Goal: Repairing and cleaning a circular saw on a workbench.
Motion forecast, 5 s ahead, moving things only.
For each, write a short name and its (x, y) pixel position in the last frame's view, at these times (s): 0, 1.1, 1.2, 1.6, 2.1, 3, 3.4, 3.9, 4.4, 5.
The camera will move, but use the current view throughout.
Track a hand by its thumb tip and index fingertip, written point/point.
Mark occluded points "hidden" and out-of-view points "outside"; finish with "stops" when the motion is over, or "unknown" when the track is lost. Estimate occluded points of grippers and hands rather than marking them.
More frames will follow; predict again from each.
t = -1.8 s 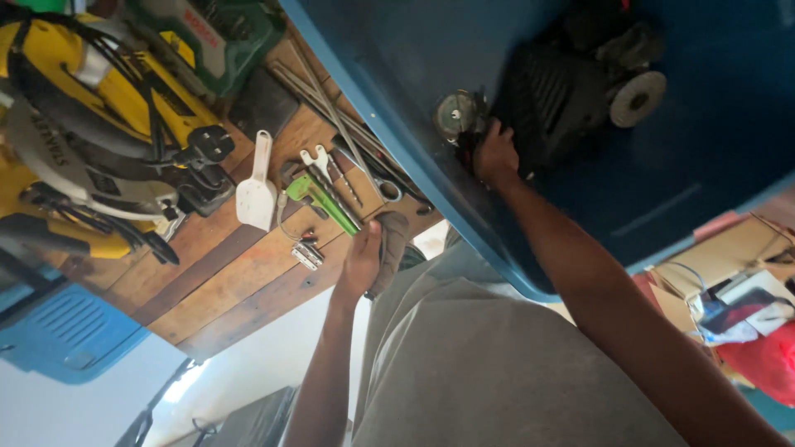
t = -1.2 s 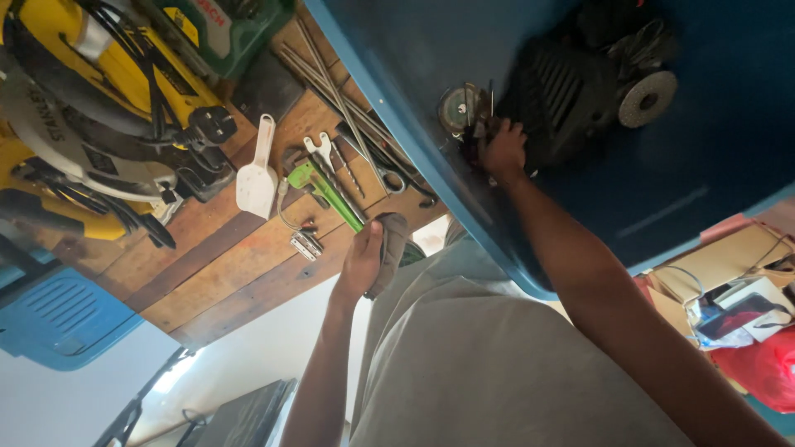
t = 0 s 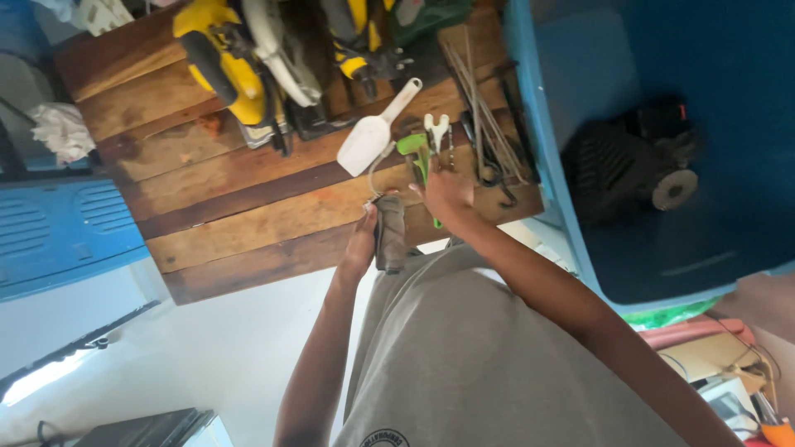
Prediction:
green pipe wrench: (419, 159) (433, 174) (425, 182) (426, 199) (424, 185) (421, 160) (401, 178) (370, 158) (372, 163) (361, 153)
grey cleaning cloth: (390, 232) (367, 204) (366, 192) (372, 180) (383, 158) (380, 198) (379, 213) (415, 134) (357, 163) (365, 163)
left hand: (371, 205)/(388, 198) (340, 181)/(359, 204) (347, 176)/(376, 167) (410, 153)/(408, 153) (433, 210)/(439, 184) (362, 161)/(369, 163) (365, 165)/(394, 162) (348, 157)/(359, 138) (337, 148)/(361, 150) (327, 139)/(357, 135)
right hand: (413, 185)/(433, 164) (425, 194)/(439, 181) (425, 209)/(436, 193) (421, 223)/(428, 204) (432, 207)/(438, 184) (421, 197)/(429, 177) (410, 199)/(405, 197) (426, 162)/(427, 149) (371, 175)/(356, 150) (380, 183)/(367, 165)

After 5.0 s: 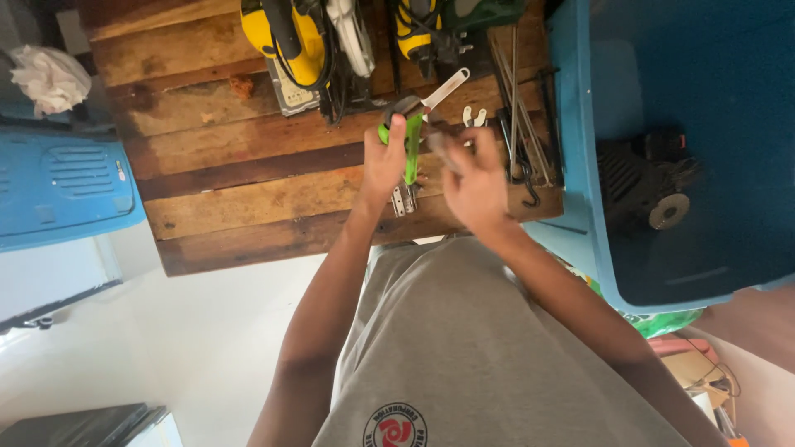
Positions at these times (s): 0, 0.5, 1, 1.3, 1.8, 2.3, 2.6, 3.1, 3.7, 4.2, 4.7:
green pipe wrench: (410, 140) (414, 134) (412, 135) (420, 137) (415, 140) (422, 151) (428, 157) (434, 162) (424, 164) (431, 138) (436, 167)
grey cleaning cloth: (440, 144) (439, 143) (445, 144) (435, 145) (445, 191) (442, 127) (438, 116) (466, 66) (507, 118) (456, 174) (487, 108)
left hand: (401, 116)/(422, 118) (396, 107)/(426, 107) (395, 115)/(415, 102) (399, 120)/(429, 116) (400, 124)/(418, 116) (371, 122)/(423, 122) (390, 119)/(430, 117) (412, 130)/(447, 145) (440, 151)/(428, 131) (405, 115)/(453, 113) (418, 128)/(452, 149)
right hand: (450, 165)/(443, 145) (445, 157)/(445, 132) (446, 160)/(445, 146) (437, 147)/(439, 135) (431, 153)/(429, 142) (439, 147)/(441, 125) (439, 145)/(427, 128) (456, 111)/(451, 88) (533, 111)/(521, 100) (451, 215)/(425, 196) (481, 159)/(479, 132)

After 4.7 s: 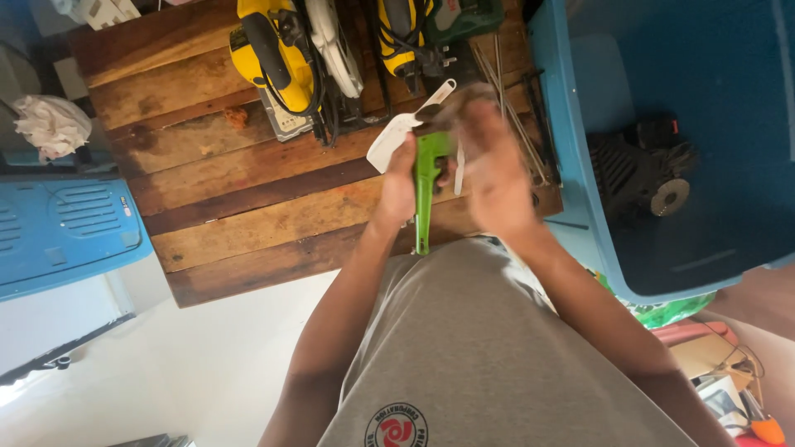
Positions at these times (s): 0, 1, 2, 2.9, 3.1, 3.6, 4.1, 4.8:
green pipe wrench: (427, 170) (453, 175) (678, 154) (541, 181) (532, 184) (532, 180) (550, 170) hidden
grey cleaning cloth: (467, 109) (467, 242) (655, 220) (578, 226) (572, 228) (572, 227) (564, 205) (612, 159)
left hand: (406, 135)/(441, 152) (437, 132)/(479, 137) (575, 148)/(576, 154) (550, 150)/(554, 150) (544, 155)/(548, 155) (544, 158)/(549, 157) (531, 168)/(537, 167) (502, 172)/(481, 166)
right hand: (467, 159)/(462, 133) (449, 221)/(451, 211) (663, 179)/(651, 191) (542, 204)/(544, 212) (536, 208)/(535, 215) (543, 204)/(540, 211) (567, 180)/(568, 181) (620, 123)/(612, 121)

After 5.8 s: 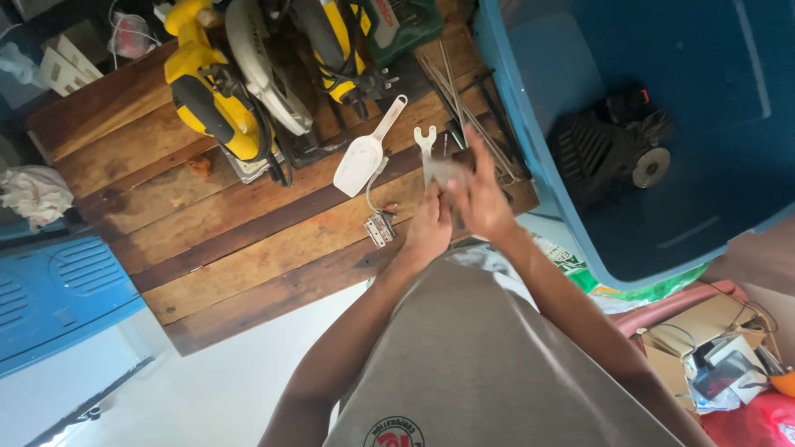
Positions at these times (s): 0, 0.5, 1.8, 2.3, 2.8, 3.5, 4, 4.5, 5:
grey cleaning cloth: (447, 174) (490, 126) (460, 217) (456, 215) (455, 177) (473, 164) (439, 202) (400, 179) (400, 179)
metal drill bits: (445, 147) (445, 147) (396, 176) (415, 176) (419, 186) (425, 187) (420, 162) (457, 152) (574, 112)
left hand: (447, 195)/(444, 190) (420, 197)/(424, 201) (392, 187)/(397, 190) (409, 191)/(411, 191) (416, 200)/(423, 196) (423, 197)/(431, 208) (432, 180)/(435, 174) (474, 168)/(480, 159) (491, 145)/(495, 142)
right hand: (449, 186)/(446, 165) (490, 120)/(501, 116) (427, 206)/(422, 189) (424, 211)/(415, 197) (471, 145)/(465, 142) (486, 118)/(480, 125) (438, 188)/(448, 169) (471, 190)/(467, 193) (577, 125)/(566, 127)

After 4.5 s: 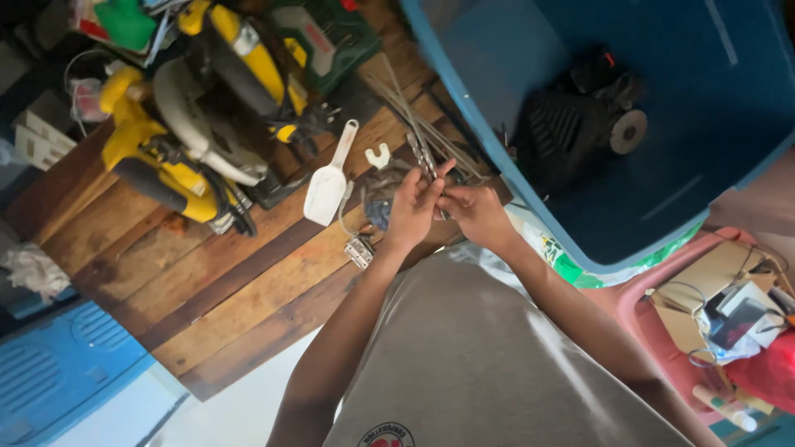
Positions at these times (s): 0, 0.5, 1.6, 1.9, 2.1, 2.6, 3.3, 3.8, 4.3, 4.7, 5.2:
metal drill bits: (425, 161) (549, 84) (513, 125) (520, 110) (530, 104) (530, 92) (530, 72) (538, 89) hidden hidden hidden
left hand: (441, 180)/(446, 168) (456, 151)/(461, 146) (538, 93)/(538, 91) (537, 98)/(535, 94) (535, 108)/(527, 101) (529, 116)/(518, 114) (525, 118)/(513, 115) (519, 125)/(507, 123) (520, 121)/(507, 121) (519, 118)/(507, 118) (527, 110)/(518, 109)
right hand: (441, 204)/(438, 206) (541, 114)/(531, 117) (503, 141)/(497, 150) (505, 122)/(498, 131) (516, 106)/(508, 113) (507, 125)/(507, 124) (500, 94)/(511, 71) (506, 98)/(509, 83) (504, 114)/(508, 114) (500, 114)/(507, 107) (505, 94)/(513, 82)

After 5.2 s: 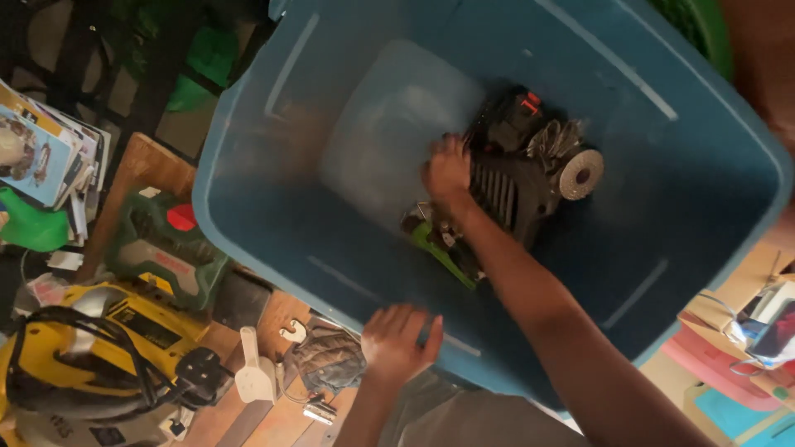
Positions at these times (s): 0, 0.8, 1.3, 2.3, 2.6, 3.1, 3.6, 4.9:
grey cleaning cloth: (328, 358) (328, 358) (328, 358) (328, 358) (328, 358) (328, 358) (289, 336) (303, 330)
yellow circular saw: (106, 435) (106, 435) (106, 435) (83, 395) (59, 425) outside outside outside
left hand: (436, 315)/(425, 316) (402, 389)/(395, 386) (324, 427)/(323, 423) (59, 395)/(87, 384) (33, 422)/(51, 418) (65, 446)/outside outside outside
right hand: (431, 165)/(436, 141) (424, 247)/(417, 228) (328, 391)/(319, 397) (284, 431)/(276, 420) (302, 407)/(297, 398) (296, 406)/(293, 397) (296, 368)/(292, 360) (304, 346)/(297, 335)

